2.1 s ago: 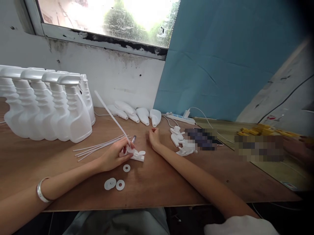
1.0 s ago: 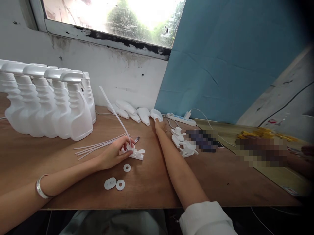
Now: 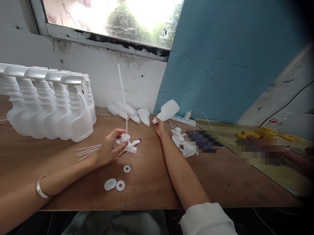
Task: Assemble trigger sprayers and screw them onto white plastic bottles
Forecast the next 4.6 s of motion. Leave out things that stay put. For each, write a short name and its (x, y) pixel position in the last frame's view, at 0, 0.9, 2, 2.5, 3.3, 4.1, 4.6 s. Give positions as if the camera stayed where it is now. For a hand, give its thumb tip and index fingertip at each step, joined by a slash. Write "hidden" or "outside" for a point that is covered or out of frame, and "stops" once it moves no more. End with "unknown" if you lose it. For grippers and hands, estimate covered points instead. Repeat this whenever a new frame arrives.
white trigger sprayer with dip tube: (128, 144) (122, 155) (122, 147) (117, 139) hidden (112, 141) (113, 140)
white plastic bottle: (168, 110) (161, 113) (152, 109) (142, 110) (144, 117) (149, 121) (146, 118)
left hand: (128, 142)/(127, 135) (127, 145)/(129, 149) (128, 140)/(125, 140) (120, 132)/(123, 135) unknown
right hand: (156, 118)/(156, 118) (154, 117)/(154, 117) (146, 118)/(147, 118) (132, 127)/(132, 125) (126, 132)/(125, 128) stops

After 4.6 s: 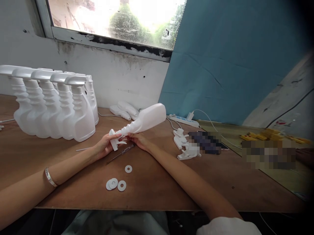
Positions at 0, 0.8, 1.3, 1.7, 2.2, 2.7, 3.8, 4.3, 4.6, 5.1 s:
white trigger sprayer with dip tube: (115, 140) (116, 141) (116, 141) (115, 141) (116, 140) (117, 141) (118, 143) (120, 144) (121, 144) (112, 137)
white plastic bottle: (148, 118) (146, 117) (146, 117) (146, 117) (146, 117) (145, 116) hidden hidden hidden (130, 112)
left hand: (122, 134)/(125, 131) (119, 131)/(124, 133) (119, 131)/(125, 132) (122, 135)/(124, 132) (122, 135)/(120, 132) (122, 135)/(121, 132) (121, 133)/(119, 130) (124, 135)/(127, 137) (124, 134)/(128, 137) (116, 127)/(118, 141)

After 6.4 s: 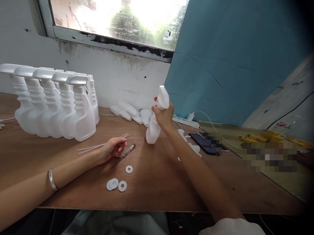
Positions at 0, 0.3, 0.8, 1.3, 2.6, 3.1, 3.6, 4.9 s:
white trigger sprayer with dip tube: (163, 97) (168, 96) (151, 93) (128, 87) (101, 81) stops
white plastic bottle: (154, 127) (156, 129) (145, 124) (126, 116) (102, 110) stops
white trigger sprayer head: (180, 142) (180, 142) (180, 142) (180, 142) (180, 142) (180, 142) hidden (136, 152)
white ring gasket: (114, 183) (114, 183) (114, 183) (114, 183) (114, 183) (114, 183) (119, 180) (128, 154)
left hand: (127, 139)/(126, 145) (127, 139)/(125, 146) (128, 140)/(126, 146) (128, 141)/(126, 146) (128, 143)/(126, 148) (121, 173)/(124, 167) (122, 181)/(125, 171) (130, 157)/(126, 153)
right hand: (155, 107)/(155, 101) (160, 105)/(159, 101) (140, 118)/(145, 115) (124, 109)/(126, 107) (140, 117)/(137, 109) (181, 139)/(189, 144) unknown

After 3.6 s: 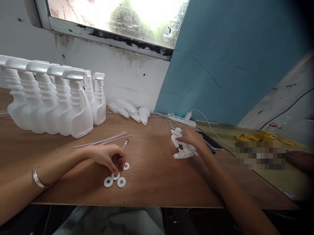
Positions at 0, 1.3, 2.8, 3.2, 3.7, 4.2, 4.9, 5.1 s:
white ring gasket: (115, 176) (125, 151) (127, 148) stops
left hand: (118, 178)/(122, 168) (127, 154)/(123, 150) stops

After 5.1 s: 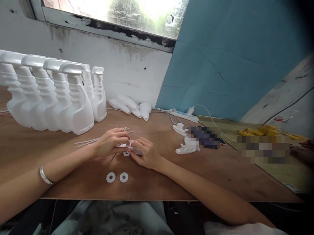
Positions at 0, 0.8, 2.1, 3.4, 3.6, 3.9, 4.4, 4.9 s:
thin white dip tube: hidden hidden hidden (125, 115) (137, 112) (159, 109) (171, 117) (160, 123)
thin white dip tube: hidden hidden hidden (120, 148) (117, 149) (113, 156) stops
left hand: (130, 150)/(127, 147) (130, 150)/(130, 146) (117, 136)/(115, 138) (129, 139)/(128, 125) (130, 145)/(130, 137) (130, 148)/(127, 142) (129, 150)/(127, 146) (129, 151)/(127, 147)
right hand: (130, 150)/(131, 149) (132, 151)/(132, 144) (134, 145)/(136, 138) (133, 148)/(128, 136) (132, 148)/(130, 134) (134, 145)/(137, 131) (141, 138)/(143, 134) (136, 141)/(140, 139)

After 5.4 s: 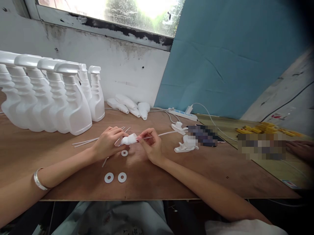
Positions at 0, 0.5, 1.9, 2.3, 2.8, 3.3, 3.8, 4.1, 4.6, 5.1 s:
white trigger sprayer head: (129, 140) (123, 134) (122, 137) (123, 137) (123, 137) (124, 138) (126, 138) (126, 138) (126, 137) (105, 124)
thin white dip tube: (161, 134) (161, 139) (160, 139) (160, 140) (160, 140) (161, 140) (161, 141) (161, 142) (161, 141) (124, 109)
left hand: (128, 145)/(128, 139) (122, 126)/(126, 136) (126, 130)/(125, 139) (127, 133)/(126, 138) (127, 134)/(123, 138) (129, 134)/(125, 137) (131, 136)/(125, 139) (132, 136)/(126, 139) (131, 137)/(125, 138) (106, 117)/(107, 124)
right hand: (139, 137)/(142, 136) (140, 137)/(145, 138) (135, 139)/(135, 140) (136, 139)/(135, 140) (136, 140)/(135, 142) (137, 140)/(135, 143) (138, 140)/(136, 144) (138, 140)/(136, 144) (136, 140)/(133, 142) (138, 137)/(132, 131)

